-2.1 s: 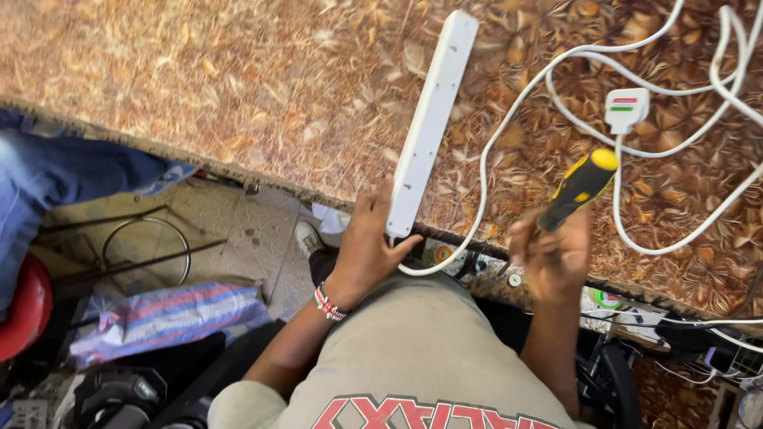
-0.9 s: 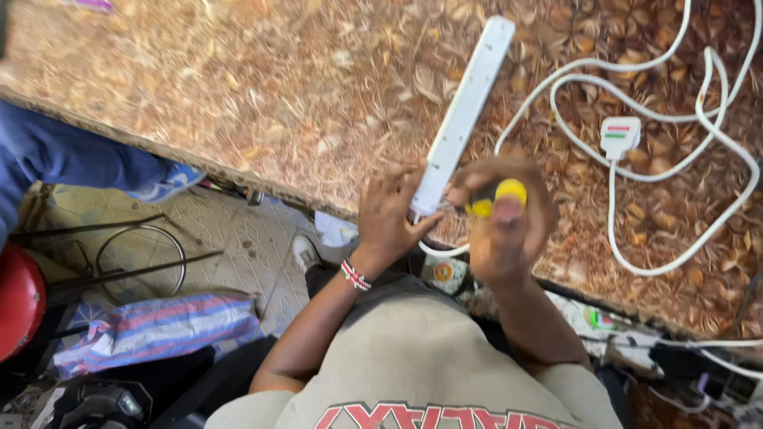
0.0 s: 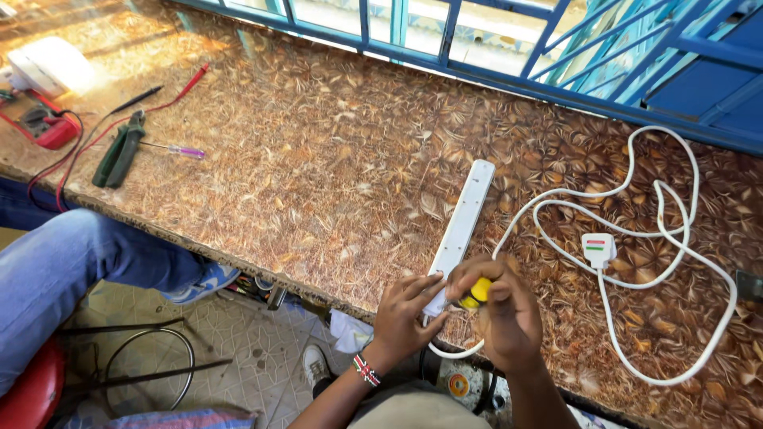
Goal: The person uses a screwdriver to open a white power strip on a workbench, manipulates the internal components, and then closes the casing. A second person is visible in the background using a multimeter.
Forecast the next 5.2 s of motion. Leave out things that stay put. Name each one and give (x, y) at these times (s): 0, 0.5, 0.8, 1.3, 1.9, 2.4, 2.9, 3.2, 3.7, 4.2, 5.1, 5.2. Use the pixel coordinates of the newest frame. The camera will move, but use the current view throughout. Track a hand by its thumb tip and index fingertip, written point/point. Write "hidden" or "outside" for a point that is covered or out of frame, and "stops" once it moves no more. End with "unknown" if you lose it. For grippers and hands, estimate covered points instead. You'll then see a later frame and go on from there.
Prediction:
white power strip: (460, 235) (456, 236) (454, 239) (442, 241) (438, 243) (436, 246) (435, 246) (431, 249) (441, 239) (449, 239) (446, 231) (447, 231)
yellow and black screwdriver: (472, 294) (470, 298) (473, 302) (458, 301) (467, 311) (470, 314) (465, 322) (461, 316) (468, 281) (485, 279) (478, 300) (476, 307)
left hand: (447, 314)/(446, 282) (450, 314)/(447, 282) (446, 316)/(444, 285) (443, 317)/(438, 290) (443, 319)/(437, 290) (442, 321)/(437, 291) (442, 320)/(436, 292) (441, 324)/(445, 301) (448, 309)/(436, 310) (452, 327)/(443, 289) stops
right hand: (500, 289)/(461, 292) (473, 297)/(468, 281) (501, 292)/(458, 303) (489, 289)/(449, 293) (504, 280)/(459, 312) (507, 288)/(463, 305) (507, 314)/(465, 290) (502, 288)/(451, 311) (435, 301)/(441, 289) (454, 293)/(447, 299) (435, 305)/(439, 299) (435, 310)/(432, 301)

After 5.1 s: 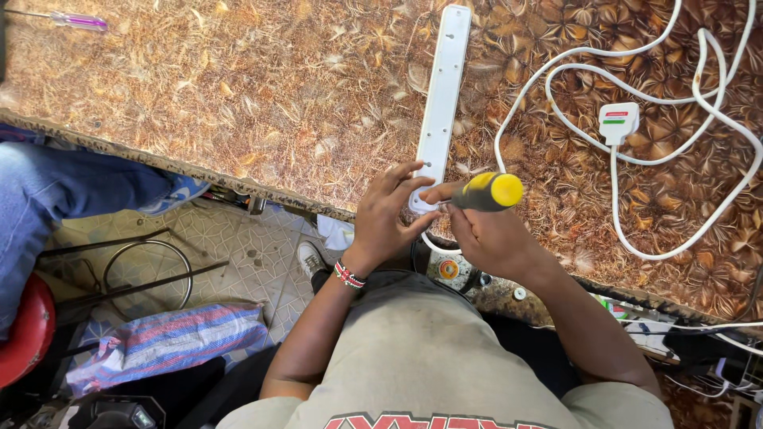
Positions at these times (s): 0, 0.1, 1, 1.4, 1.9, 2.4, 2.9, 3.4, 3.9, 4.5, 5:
white power strip: (440, 110) (440, 110) (438, 113) (438, 113) (438, 113) (433, 112) (429, 116) (430, 119) (430, 121) (423, 127) (419, 130)
yellow and black screwdriver: (479, 194) (477, 203) (520, 169) (458, 185) (443, 171) (441, 174) (423, 190) (435, 197) (457, 208) (452, 206) (446, 209)
left hand: (440, 213)/(434, 180) (436, 215)/(433, 181) (392, 180)/(399, 177) (380, 183)/(391, 182) (422, 207)/(422, 195) (421, 219)/(419, 178) (434, 219)/(414, 175) (437, 220)/(414, 197) (434, 225)/(418, 187) (423, 213)/(390, 211) (416, 220)/(422, 204)
right hand: (428, 204)/(431, 197) (428, 210)/(424, 200) (451, 189)/(442, 176) (408, 199)/(436, 207) (425, 214)/(430, 165) (447, 157)/(426, 151) (454, 186)/(415, 175) (474, 170)/(413, 194) (495, 172)/(431, 204) (449, 198)/(462, 179) (469, 213)/(457, 177)

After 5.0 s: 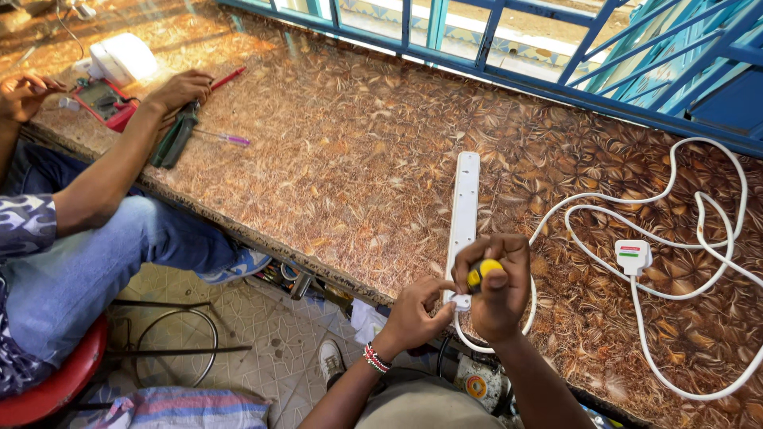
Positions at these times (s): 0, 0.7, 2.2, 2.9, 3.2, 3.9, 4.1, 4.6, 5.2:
white power strip: (463, 231) (458, 227) (454, 226) (452, 222) (452, 225) (455, 225) (440, 240) (434, 259) (442, 271)
yellow and black screwdriver: (480, 276) (493, 291) (485, 295) (564, 275) (568, 273) (464, 258) (467, 263) (564, 284) (553, 263)
left hand: (454, 305)/(459, 292) (453, 302)/(458, 293) (455, 312)/(454, 290) (454, 304)/(454, 283) (444, 291)/(452, 292) (414, 276)/(424, 275) (411, 277)/(420, 277) (455, 295)/(455, 265) (478, 307)/(462, 263)
right hand: (497, 276)/(490, 259) (552, 278)/(488, 274) (447, 300)/(451, 292) (486, 282)/(484, 272) (492, 282)/(490, 271) (437, 303)/(473, 282) (469, 310)/(489, 278) (556, 332)/(550, 287) (582, 268)/(540, 253)

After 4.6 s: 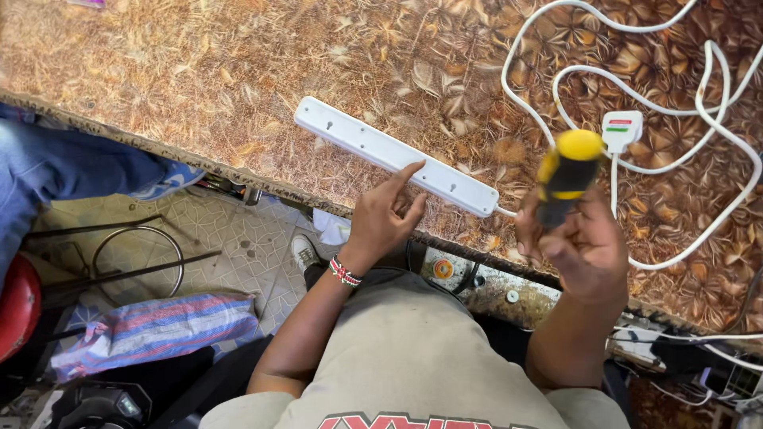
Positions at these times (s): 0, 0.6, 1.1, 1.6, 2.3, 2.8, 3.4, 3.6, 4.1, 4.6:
white power strip: (396, 156) (407, 168) (405, 164) (405, 164) (410, 167) (405, 170) (408, 173) (410, 176) (416, 190) (419, 200)
yellow and black screwdriver: (563, 185) (562, 164) (545, 158) (495, 168) (496, 180) (501, 174) (499, 180) (513, 181) (530, 204) (537, 203)
left hand: (424, 198)/(422, 162) (449, 207)/(431, 156) (449, 203)/(433, 154) (450, 205)/(435, 153) (445, 200)/(430, 153) (442, 205)/(429, 155) (444, 208)/(431, 156) (448, 210)/(433, 162) (465, 220)/(440, 178) (473, 213)/(494, 200)
right hand: (547, 245)/(544, 188) (607, 173)/(541, 149) (596, 165)/(527, 143) (515, 168)/(477, 155) (511, 188)/(522, 161) (513, 176)/(519, 145) (524, 186)/(501, 149) (589, 156)/(496, 170) (600, 171)/(515, 182) (615, 162)/(528, 165)

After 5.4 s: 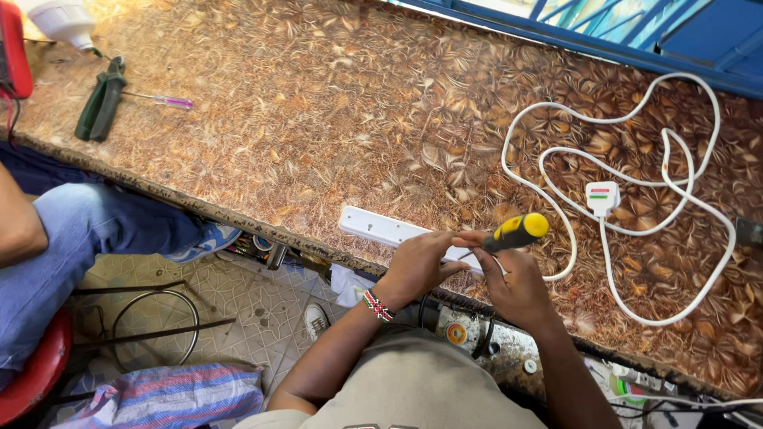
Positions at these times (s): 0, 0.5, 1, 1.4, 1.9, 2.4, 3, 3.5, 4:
yellow and black screwdriver: (507, 236) (515, 239) (510, 235) (517, 239) (562, 216) (521, 213) (512, 216) (505, 216) (502, 205)
left hand: (467, 268)/(461, 242) (461, 267)/(455, 246) (462, 267)/(453, 249) (455, 269)/(461, 247) (459, 254)/(459, 250) (430, 209)/(429, 241) (420, 214)/(427, 222) (457, 241)/(450, 221) (465, 238)/(467, 232)
right hand: (475, 247)/(460, 233) (474, 251)/(462, 237) (474, 250)/(465, 241) (472, 246)/(464, 240) (495, 235)/(489, 222) (472, 230)/(468, 220) (472, 228)/(465, 218) (471, 234)/(457, 211) (528, 237)/(518, 165)

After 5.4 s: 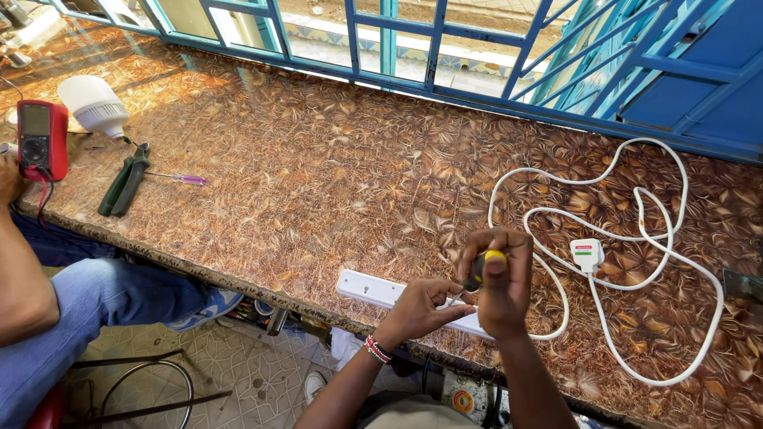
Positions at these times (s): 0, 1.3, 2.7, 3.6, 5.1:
yellow and black screwdriver: (482, 269) (491, 274) (493, 271) (491, 276) (579, 278)
left hand: (471, 312)/(470, 303) (461, 303)/(473, 298) (463, 305)/(461, 297) (464, 303)/(454, 286) (434, 288)/(423, 298)
right hand: (496, 262)/(486, 249) (521, 268)/(504, 251) (543, 254)/(483, 255) (463, 292)/(450, 280) (505, 294)/(497, 282)

